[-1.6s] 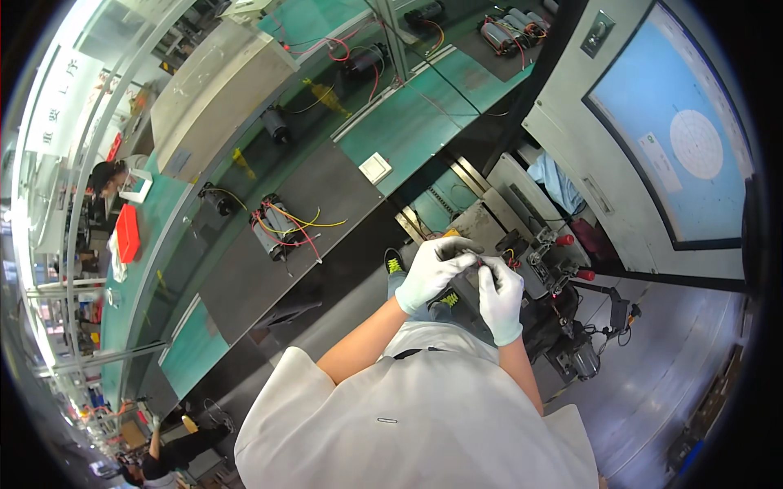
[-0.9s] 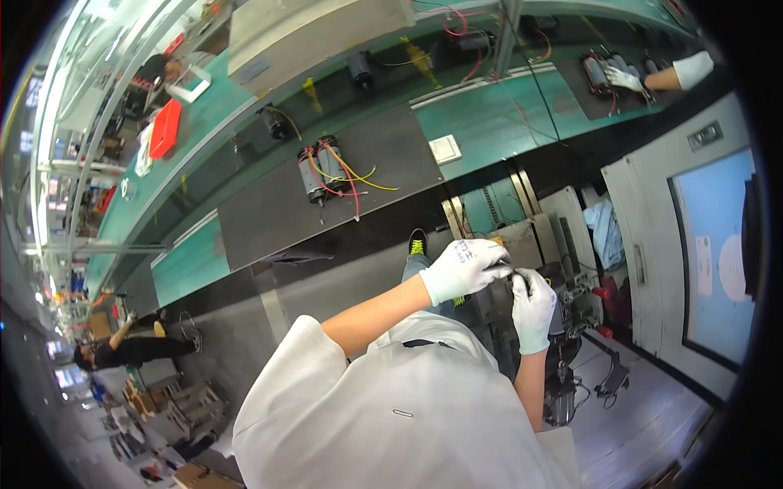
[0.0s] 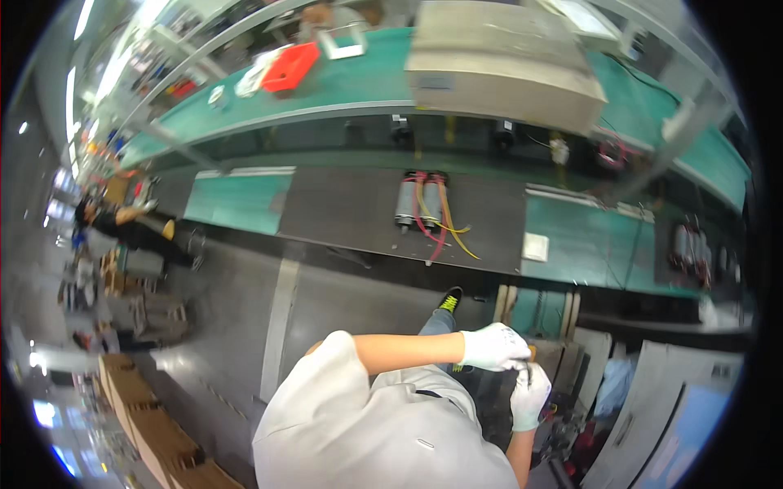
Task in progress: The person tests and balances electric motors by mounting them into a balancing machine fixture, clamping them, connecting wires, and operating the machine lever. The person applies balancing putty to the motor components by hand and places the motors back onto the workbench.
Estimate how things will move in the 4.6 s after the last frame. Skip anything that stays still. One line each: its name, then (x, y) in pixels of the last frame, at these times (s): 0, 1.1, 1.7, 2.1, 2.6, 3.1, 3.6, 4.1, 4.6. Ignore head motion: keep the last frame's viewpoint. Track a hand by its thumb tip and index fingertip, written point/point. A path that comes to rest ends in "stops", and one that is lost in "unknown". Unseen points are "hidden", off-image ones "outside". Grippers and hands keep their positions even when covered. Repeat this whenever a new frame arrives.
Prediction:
red motor lead wire: hidden hidden hidden (534, 406) (516, 415) (505, 419) (513, 416) (515, 420) (516, 423)
left hand: (519, 369)/(521, 359) (509, 373)/(506, 365) (536, 371)/(532, 365) (519, 360)/(512, 351) (511, 355)/(496, 351) (506, 365)/(492, 361) (523, 353)/(506, 355) (515, 358)/(525, 353) (514, 360)/(525, 353)

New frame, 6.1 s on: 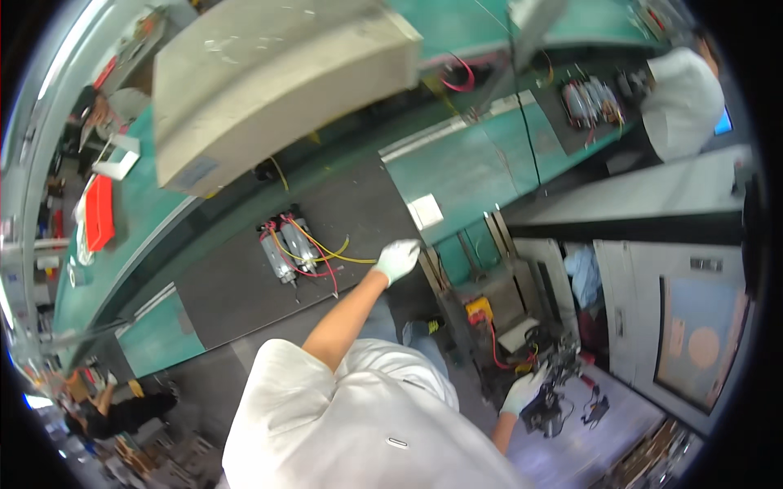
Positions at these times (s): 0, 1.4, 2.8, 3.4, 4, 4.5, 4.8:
silver and black motor with red and yellow wires: (266, 171) (300, 173) (322, 197) (340, 204) stops
left hand: (420, 252)/(419, 248) (348, 402)/(355, 400) (277, 339)/(279, 338) (343, 189)/(330, 200) (328, 236)/(327, 237) (176, 254)/(177, 245) (299, 207)/(321, 221)
right hand: (533, 378)/(546, 366) (301, 161)/(306, 164) (323, 197)/(328, 171) (369, 220)/(370, 205) (424, 297)/(425, 291) (461, 334)/(461, 330) (469, 338)/(468, 334)

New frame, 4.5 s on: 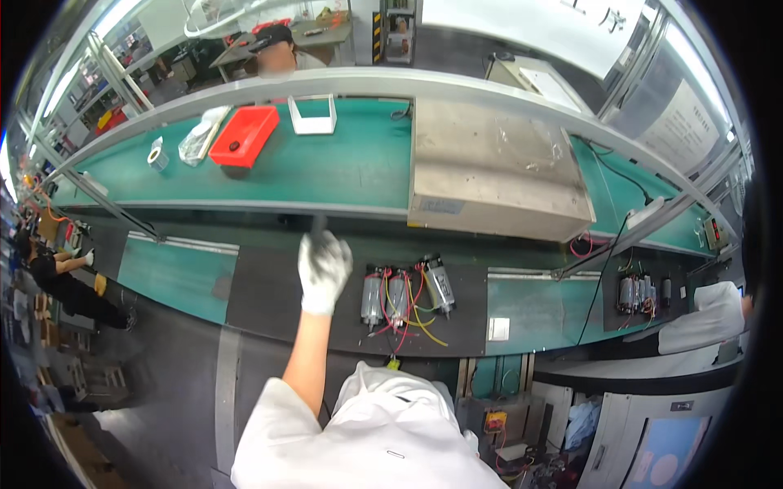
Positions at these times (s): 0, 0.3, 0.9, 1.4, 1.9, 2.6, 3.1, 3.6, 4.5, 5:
left hand: (324, 237)/(335, 232) (458, 277)/(459, 295) (477, 342)/(490, 325) (544, 424)/(544, 417) (533, 437)/(533, 429) (547, 427)/(531, 431) (541, 420)/(533, 425) (531, 427)/(525, 433) (537, 415)/(530, 416) (530, 420)/(523, 421)
right hand: (459, 434)/(458, 431) (466, 439)/(465, 436) outside outside outside outside outside outside stops

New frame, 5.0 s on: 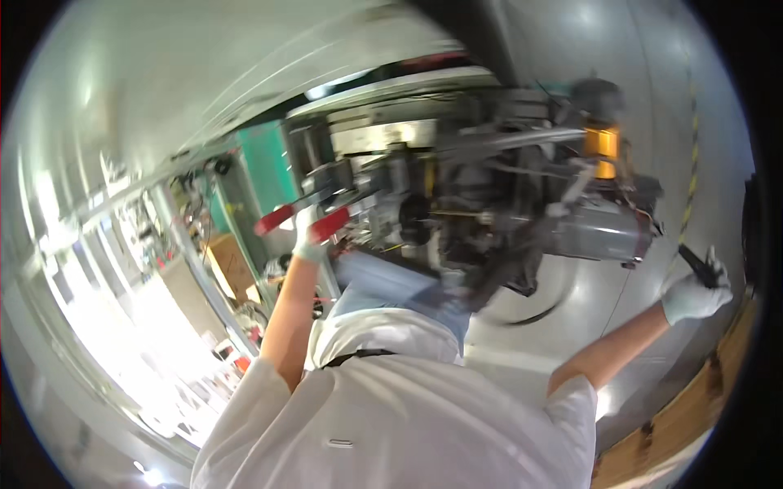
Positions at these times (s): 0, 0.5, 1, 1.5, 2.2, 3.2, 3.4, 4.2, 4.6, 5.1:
black-handled screwdriver: (696, 265) (637, 285) hidden hidden hidden (474, 343) (477, 340) (498, 318) (495, 321) (490, 314)
left hand: (313, 199)/(326, 199) (301, 210)/(301, 209) (294, 254)/(291, 248) (305, 264)/(317, 264) (327, 317)/(337, 319) (305, 215)/(290, 199) (306, 215)/(290, 199) (305, 214)/(291, 201) (305, 214)/(291, 200) (310, 218)/(291, 204)
right hand: (720, 265)/(713, 272) (657, 295)/(649, 279) (465, 280)/(467, 282) (304, 259)/(304, 245) (311, 272)/(319, 264) (481, 339)/(475, 334) (484, 338)/(478, 331) (506, 315)/(500, 310) (502, 319)/(495, 313) (495, 313)/(490, 307)

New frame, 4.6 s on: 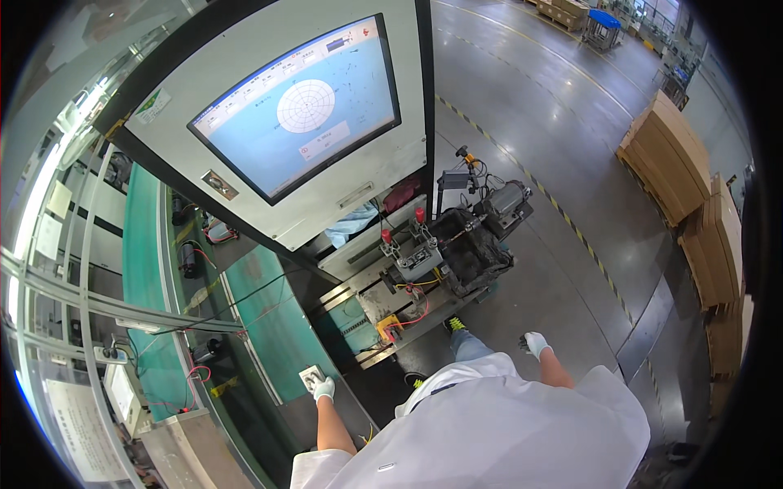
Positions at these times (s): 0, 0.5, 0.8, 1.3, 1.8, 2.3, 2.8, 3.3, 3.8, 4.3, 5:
black-handled screwdriver: (524, 342) (516, 338) (515, 333) (525, 336) (520, 300) (523, 297) (537, 300) (534, 212) (544, 182) stops
left hand: (330, 376)/(309, 374) (335, 380)/(312, 375) (332, 377)/(312, 374) (336, 376)/(314, 376) (379, 290)/(363, 279) (374, 291)/(368, 286) (364, 281)/(371, 283) (360, 292)/(368, 295) (354, 306)/(357, 308) (355, 305)/(351, 309) (365, 289)/(365, 286)
right hand: (526, 334)/(519, 339) (518, 331)/(512, 336) (517, 325)/(511, 330) (525, 329)/(520, 334) (519, 289)/(515, 296) (524, 286)/(519, 295) (538, 289)/(532, 295) (540, 206)/(532, 208) (560, 163)/(555, 165) stops

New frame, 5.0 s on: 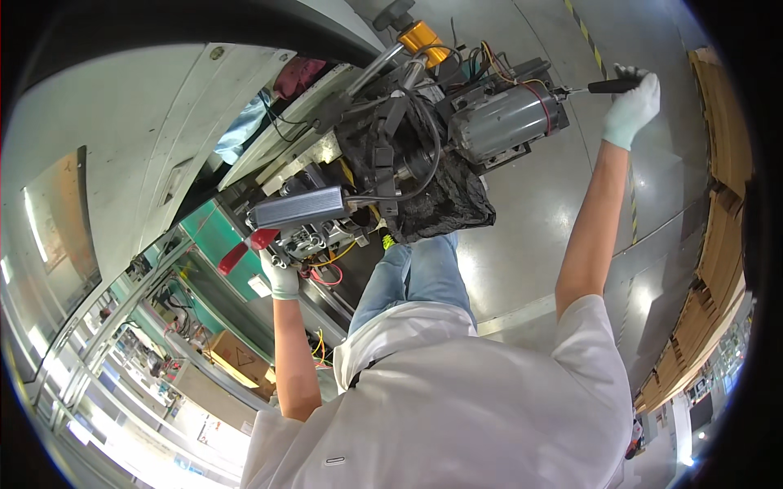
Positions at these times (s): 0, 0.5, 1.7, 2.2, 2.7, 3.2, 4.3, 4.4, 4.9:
black-handled screwdriver: (604, 87) (606, 81) (464, 253) (452, 274) (453, 271) (453, 276) (452, 276) (453, 276) (451, 284)
left hand: (265, 240)/(269, 224) (269, 239)/(270, 222) (315, 286)/(323, 283) (305, 290)/(311, 287) (305, 287)/(312, 284) (305, 288)/(311, 285) (305, 288)/(311, 285) (305, 288)/(311, 286) (298, 286)/(300, 282)
right hand: (652, 76)/(636, 73) (649, 76)/(633, 65) (473, 248)/(464, 242) (455, 262)/(449, 259) (457, 260)/(451, 258) (455, 266)/(450, 265) (457, 265)/(450, 264) (457, 266)/(451, 264) (456, 272)/(449, 277)

